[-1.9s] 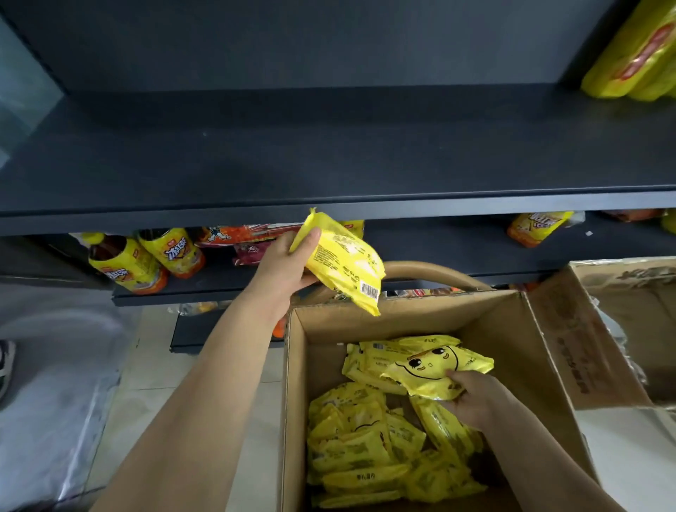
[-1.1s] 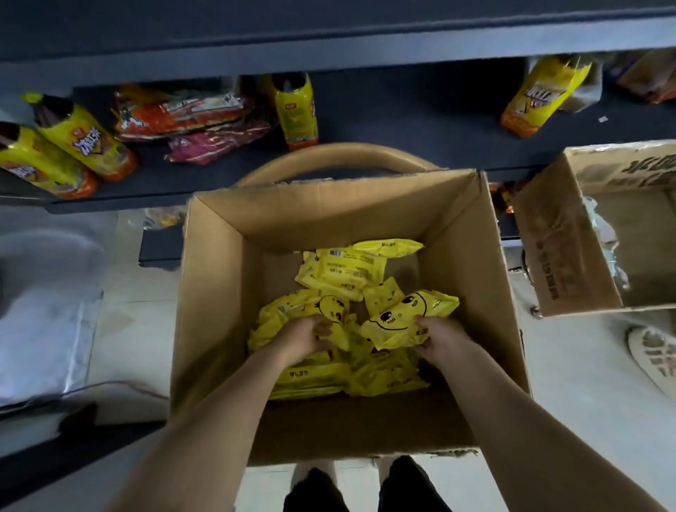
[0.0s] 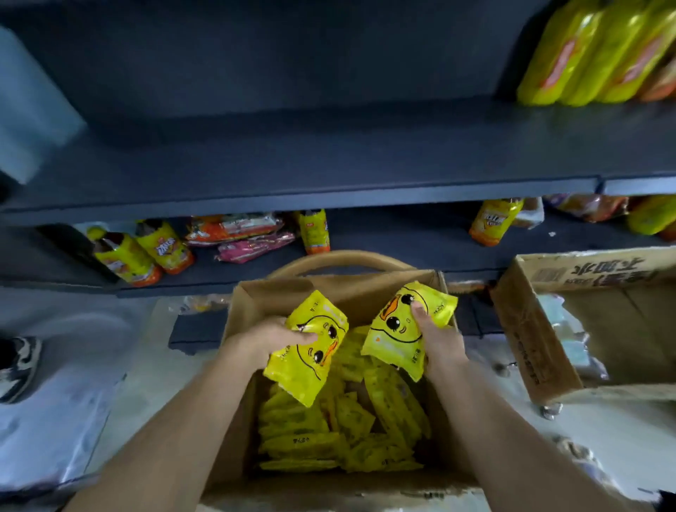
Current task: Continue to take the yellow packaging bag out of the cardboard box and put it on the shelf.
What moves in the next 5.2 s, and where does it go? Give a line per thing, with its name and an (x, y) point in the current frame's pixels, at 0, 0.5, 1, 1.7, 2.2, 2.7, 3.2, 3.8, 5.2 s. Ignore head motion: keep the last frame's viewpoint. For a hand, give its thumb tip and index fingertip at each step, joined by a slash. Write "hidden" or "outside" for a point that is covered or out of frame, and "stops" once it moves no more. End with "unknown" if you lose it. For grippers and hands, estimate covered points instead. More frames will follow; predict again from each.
yellow duck wipes pack: (308, 346) (176, 117) outside outside outside outside outside outside outside
yellow duck wipes pack: (407, 327) (423, 143) outside outside outside outside hidden hidden hidden
left hand: (315, 343)/(314, 339) (224, 143)/(207, 126) outside outside outside outside outside outside outside
right hand: (406, 299)/(412, 318) (419, 102)/(423, 112) outside outside outside outside outside outside outside

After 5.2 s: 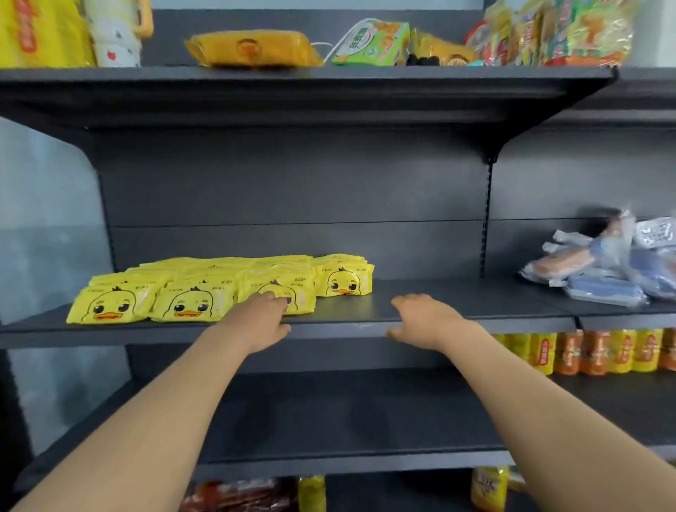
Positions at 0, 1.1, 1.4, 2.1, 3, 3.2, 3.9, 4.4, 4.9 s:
left hand: (290, 321)/(286, 304) outside outside outside outside outside outside outside outside
right hand: (385, 328)/(396, 309) outside outside outside outside outside outside outside outside

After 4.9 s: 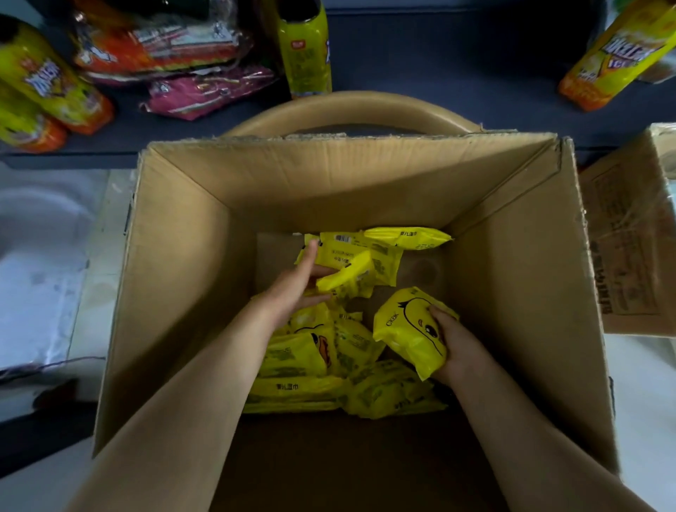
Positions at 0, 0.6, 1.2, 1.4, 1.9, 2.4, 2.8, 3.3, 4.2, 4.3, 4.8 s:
yellow duck wipes pack: (413, 329) (411, 322) (402, 325) (401, 322) (403, 311) (417, 296) hidden hidden hidden hidden hidden
yellow duck wipes pack: (346, 277) (327, 281) (320, 283) (320, 281) (300, 283) (242, 285) hidden hidden hidden hidden hidden
left hand: (321, 243)/(343, 270) (298, 285)/(295, 247) (333, 287)/(330, 307) (333, 282)/(339, 297) (310, 288)/(306, 286) (214, 260)/(206, 254) unknown
right hand: (421, 306)/(408, 314) (414, 294)/(406, 304) (399, 295)/(396, 310) (393, 312)/(391, 314) (399, 318)/(408, 305) (448, 305)/(455, 286) unknown

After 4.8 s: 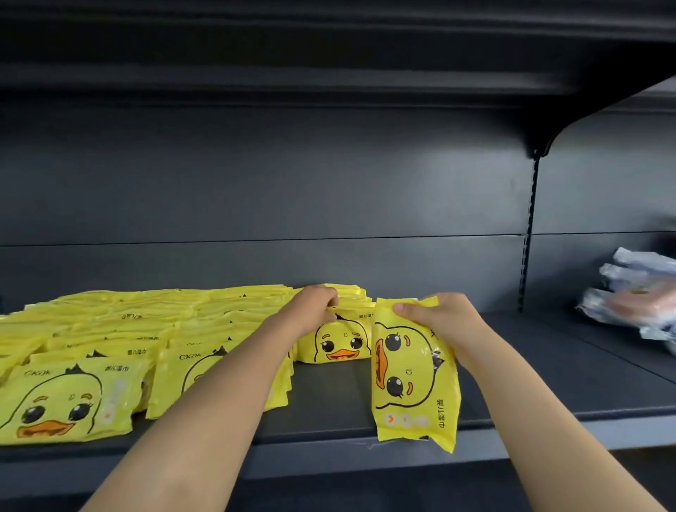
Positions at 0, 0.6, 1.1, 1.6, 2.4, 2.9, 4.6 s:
yellow duck wipes pack: (414, 373) (350, 338) (348, 343) (352, 342) (347, 348) (347, 348) hidden
left hand: (335, 312)/(337, 304) (271, 299)/(266, 299) (241, 315)/(242, 318) (243, 323)/(242, 326) (191, 370)/(197, 347) unknown
right hand: (390, 303)/(405, 318) (307, 322)/(313, 303) (293, 311)/(308, 303) (305, 315)/(329, 315) (337, 371)/(361, 348) outside outside

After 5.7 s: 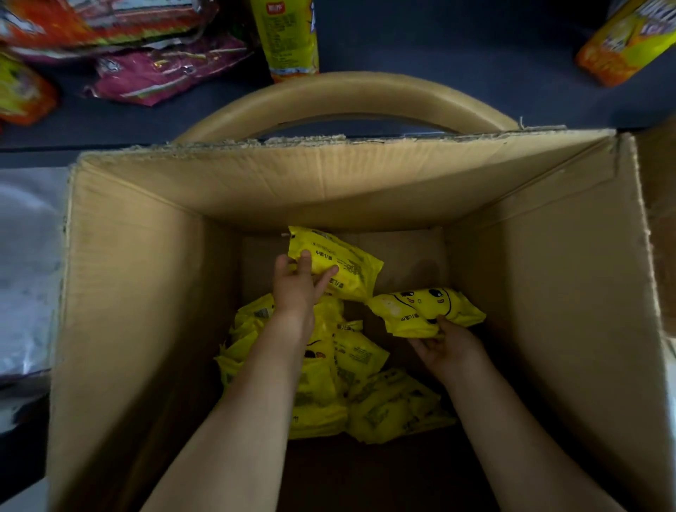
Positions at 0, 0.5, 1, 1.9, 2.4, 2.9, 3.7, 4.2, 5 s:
yellow duck wipes pack: (426, 310) (430, 323) (424, 322) (430, 324) (418, 324) (415, 315) hidden hidden hidden
yellow duck wipes pack: (335, 264) (333, 282) (342, 279) (362, 266) (309, 257) (319, 264) hidden hidden hidden
left hand: (307, 253)/(310, 257) (323, 286)/(319, 293) (350, 287)/(314, 286) (368, 285)/(341, 262) (302, 261)/(274, 266) (309, 270)/(298, 268) unknown

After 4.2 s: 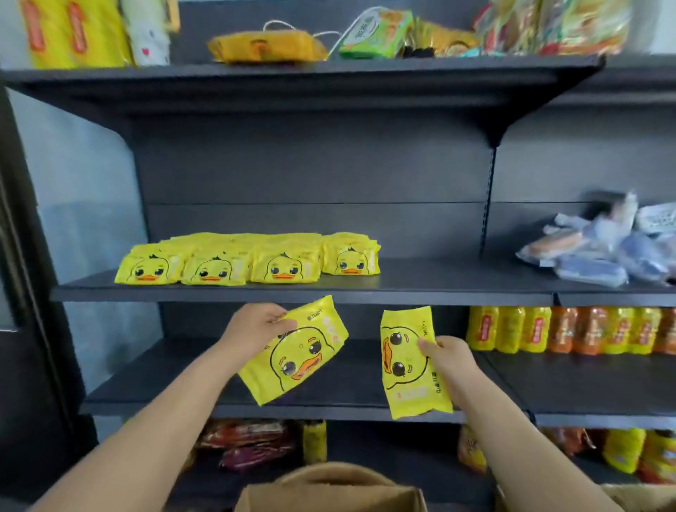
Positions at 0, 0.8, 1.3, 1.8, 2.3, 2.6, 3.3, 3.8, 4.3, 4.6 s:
yellow duck wipes pack: (414, 362) (353, 262) (353, 263) hidden hidden hidden hidden hidden hidden hidden
yellow duck wipes pack: (295, 349) (293, 244) (305, 248) (350, 267) (355, 268) (355, 266) (355, 266) (355, 266) hidden hidden
row of yellow duck wipes packs: (149, 266) (149, 266) (149, 266) (149, 266) (149, 266) (149, 266) (149, 266) (149, 266) (158, 263) (172, 263)
left hand: (299, 320)/(295, 316) (296, 222)/(296, 216) (308, 227)/(308, 224) (353, 249)/(352, 243) (356, 247)/(356, 238) (326, 251)/(327, 244) (200, 272)/(199, 263) (133, 264)/(133, 248) (154, 276)/(150, 233) (165, 281)/(164, 240)
right hand: (420, 343)/(416, 354) (341, 252)/(343, 244) (344, 248)/(350, 232) (375, 269)/(386, 255) (378, 272)/(390, 259) (365, 275)/(373, 271) (245, 274)/(260, 264) (163, 269)/(179, 254) (160, 277)/(176, 236) (172, 275)/(186, 233)

